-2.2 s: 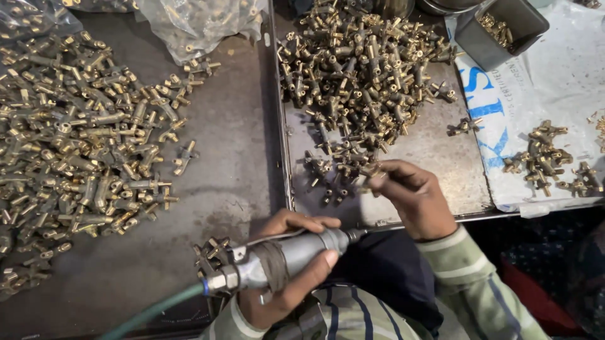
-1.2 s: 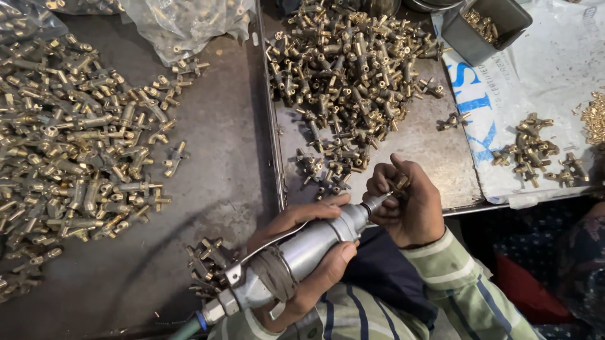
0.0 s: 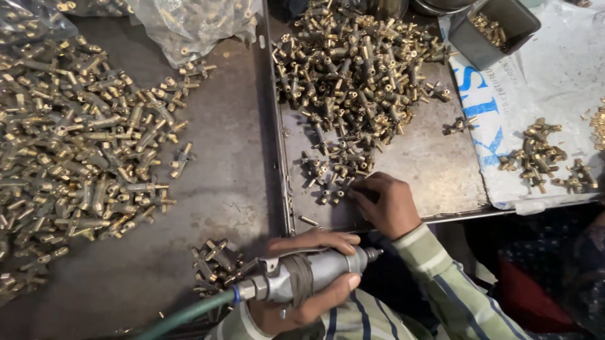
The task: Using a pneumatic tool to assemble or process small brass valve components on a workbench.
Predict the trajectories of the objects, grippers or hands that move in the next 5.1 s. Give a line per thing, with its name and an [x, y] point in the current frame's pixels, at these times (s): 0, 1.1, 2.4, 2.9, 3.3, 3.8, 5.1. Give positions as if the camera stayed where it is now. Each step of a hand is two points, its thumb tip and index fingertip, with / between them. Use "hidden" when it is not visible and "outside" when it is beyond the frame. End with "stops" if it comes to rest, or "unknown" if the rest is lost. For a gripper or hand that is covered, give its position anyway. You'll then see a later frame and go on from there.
silver pneumatic screwdriver with green hose: [310, 274] [298, 255] [319, 282] [309, 284] [288, 249] [299, 253] [330, 283]
brass valve: [355, 187] [402, 189] [311, 170] hidden hidden hidden hidden
brass valve: hidden hidden hidden [339, 195] [398, 183] [403, 189] hidden
left hand: [349, 280]/[350, 252] [347, 250]/[337, 213] [359, 286]/[360, 255] [348, 293]/[350, 267] [336, 241]/[330, 208] [346, 246]/[338, 212] [372, 293]/[370, 267]
right hand: [354, 193]/[355, 184] [402, 165]/[392, 192] [394, 152]/[369, 143] [341, 207]/[343, 184] [407, 165]/[387, 180] [403, 165]/[395, 192] [303, 164]/[319, 152]

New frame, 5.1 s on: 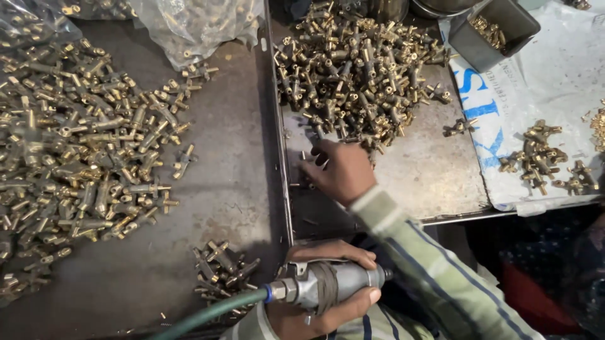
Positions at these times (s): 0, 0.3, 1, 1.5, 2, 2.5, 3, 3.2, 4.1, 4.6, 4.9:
silver pneumatic screwdriver with green hose: [331, 283] [303, 270] [285, 253] [295, 254] [281, 244] [309, 260] [295, 265] [279, 251] [297, 254] [302, 257] [320, 268]
brass valve: [306, 167] [321, 166] [394, 185] [401, 193] [403, 197] [340, 168] [195, 81] [120, 37] stops
brass valve: [305, 185] [305, 185] [305, 185] [305, 185] [305, 185] [305, 185] [333, 183] [384, 174] [400, 194] [397, 199] [241, 147]
left hand: [372, 293]/[370, 267] [343, 275]/[343, 250] [340, 243]/[332, 209] [344, 245]/[335, 211] [322, 223]/[319, 201] [352, 258]/[351, 237] [341, 270]/[338, 245] [324, 244]/[321, 218] [346, 250]/[339, 215] [353, 252]/[344, 218] [362, 270]/[360, 243]
right hand: [304, 165]/[320, 153] [322, 174]/[322, 148] [399, 166]/[383, 186] [398, 166]/[394, 195] [406, 171]/[395, 196] [401, 157]/[369, 147] [338, 196]/[331, 169] [392, 174]/[376, 171] [396, 169]/[393, 197] [397, 170]/[393, 198] [379, 157]/[370, 149]

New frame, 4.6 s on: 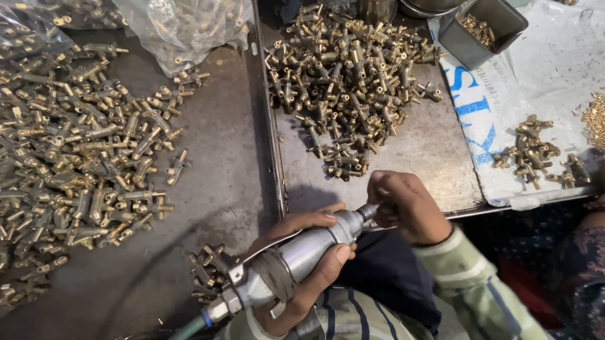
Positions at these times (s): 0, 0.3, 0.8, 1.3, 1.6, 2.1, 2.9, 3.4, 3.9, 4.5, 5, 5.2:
silver pneumatic screwdriver with green hose: [291, 261] [311, 271] [289, 268] [279, 251] [292, 254] [293, 260] [300, 261] [276, 265] [281, 249] [281, 253] [287, 250] [294, 257]
brass valve: [386, 199] [228, 154] hidden hidden hidden hidden hidden hidden hidden hidden hidden hidden
brass valve: [345, 171] [345, 171] [346, 175] [392, 185] [396, 189] [392, 192] [353, 178] hidden hidden hidden hidden hidden
brass valve: hidden hidden hidden [344, 161] [344, 161] [344, 161] [341, 166] [340, 169] [385, 187] [387, 195] [382, 199] [351, 171]
left hand: [341, 254]/[332, 221] [352, 272]/[349, 245] [334, 265]/[331, 243] [329, 238]/[325, 207] [344, 247]/[337, 212] [345, 257]/[328, 213] [346, 261]/[342, 227] [323, 258]/[314, 234] [334, 238]/[327, 208] [330, 241]/[323, 212] [332, 239]/[324, 210] [337, 252]/[334, 227]
right hand: [387, 171]/[384, 198] [368, 158]/[358, 151] [359, 196]/[346, 186] [407, 157]/[386, 180] [394, 164]/[385, 191] [390, 158]/[386, 193] [359, 174]/[366, 172] [349, 173]/[343, 164] [392, 159]/[373, 184] [385, 166]/[379, 195] [385, 169]/[381, 195] [370, 160]/[367, 167]

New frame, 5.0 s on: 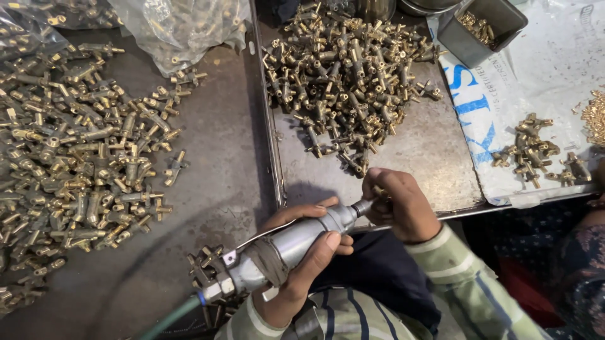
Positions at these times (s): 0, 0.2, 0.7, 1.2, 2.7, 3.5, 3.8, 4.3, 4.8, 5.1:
silver pneumatic screwdriver with green hose: [285, 249] [292, 257] [282, 259] [264, 242] [307, 280] [287, 270] [289, 272] [256, 257] [278, 256] [288, 274]
brass valve: [382, 197] [350, 170] hidden hidden hidden hidden hidden hidden hidden hidden
brass valve: [362, 161] [362, 164] [361, 173] [375, 181] [384, 196] [385, 196] hidden hidden hidden hidden
brass valve: [351, 163] [351, 163] [351, 163] [351, 163] [351, 163] [351, 163] [351, 163] [355, 180] [379, 187] [380, 190]
left hand: [331, 238]/[323, 209] [337, 251]/[333, 226] [328, 251]/[323, 228] [317, 230]/[307, 205] [346, 282]/[344, 250] [336, 269]/[323, 233] [334, 273]/[327, 236] [302, 243]/[296, 219] [328, 245]/[319, 213] [341, 265]/[320, 228]
right hand: [385, 167]/[380, 193] [370, 158]/[366, 165] [366, 170]/[368, 164] [385, 166]/[368, 172] [371, 173]/[381, 199] [375, 171]/[380, 198] [372, 156]/[350, 154] [363, 172]/[348, 171] [377, 163]/[370, 189] [374, 162]/[375, 196]

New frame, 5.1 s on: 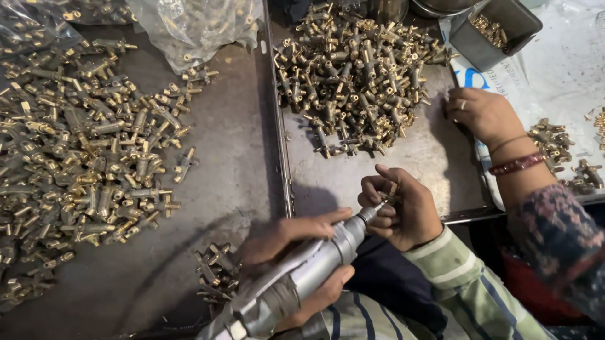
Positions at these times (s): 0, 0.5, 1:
brass valve: [389, 195] [382, 200] [377, 199]
left hand: [351, 271]/[330, 233] [343, 286]/[346, 258] [339, 273]/[333, 243]
right hand: [383, 167]/[384, 201] [367, 175]/[379, 203] [364, 178]/[374, 204]

